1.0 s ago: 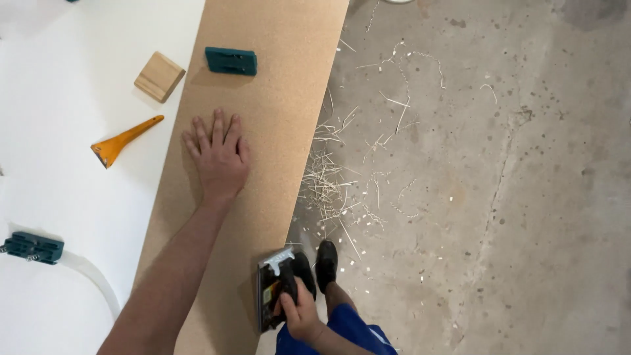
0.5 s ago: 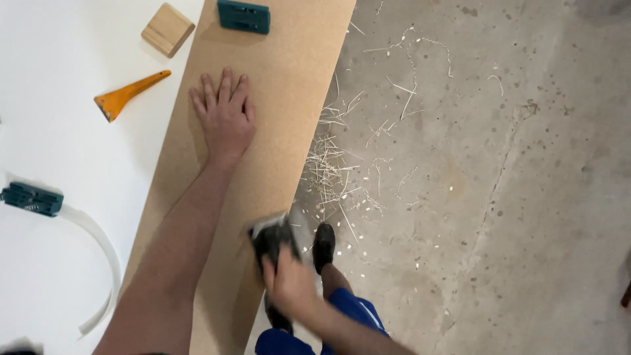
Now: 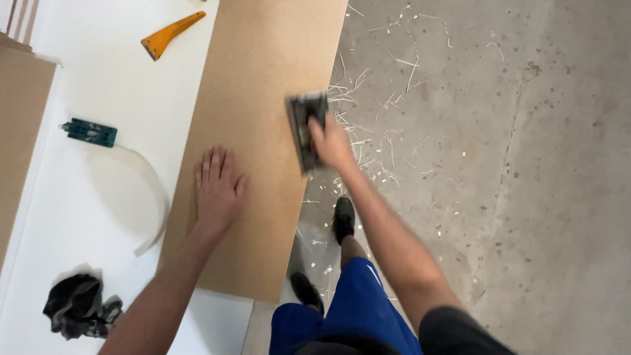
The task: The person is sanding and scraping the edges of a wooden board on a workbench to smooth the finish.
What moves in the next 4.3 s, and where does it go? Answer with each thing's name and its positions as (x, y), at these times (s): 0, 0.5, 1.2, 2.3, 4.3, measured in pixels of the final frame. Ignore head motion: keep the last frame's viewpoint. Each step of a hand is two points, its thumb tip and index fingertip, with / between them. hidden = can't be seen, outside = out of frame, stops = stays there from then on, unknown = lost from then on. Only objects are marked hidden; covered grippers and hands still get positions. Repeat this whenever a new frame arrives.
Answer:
black hand sander: (310, 132) (301, 192) (280, 271) (294, 185) outside
left hand: (244, 173)/(229, 148) (244, 184)/(226, 160) (245, 180)/(226, 155) (238, 178)/(230, 158) (251, 204)/(242, 183)
right hand: (311, 122)/(315, 125) (309, 193)/(303, 199) (286, 264)/(290, 254) (289, 193)/(299, 190) outside

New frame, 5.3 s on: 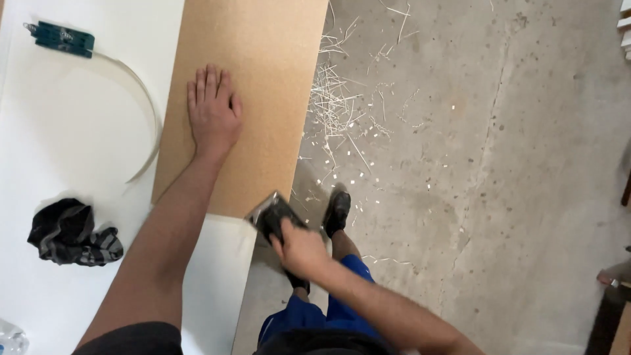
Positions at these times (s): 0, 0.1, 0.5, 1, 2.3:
black hand sander: (279, 225) (268, 280) (291, 234) (311, 99) outside
left hand: (235, 96)/(226, 72) (235, 96)/(224, 72) (238, 97)/(224, 73) (254, 109)/(228, 72) (256, 42)/(247, 26)
right hand: (272, 241)/(283, 235) (268, 286)/(278, 277) (298, 228)/(298, 232) (317, 87)/(318, 98) outside

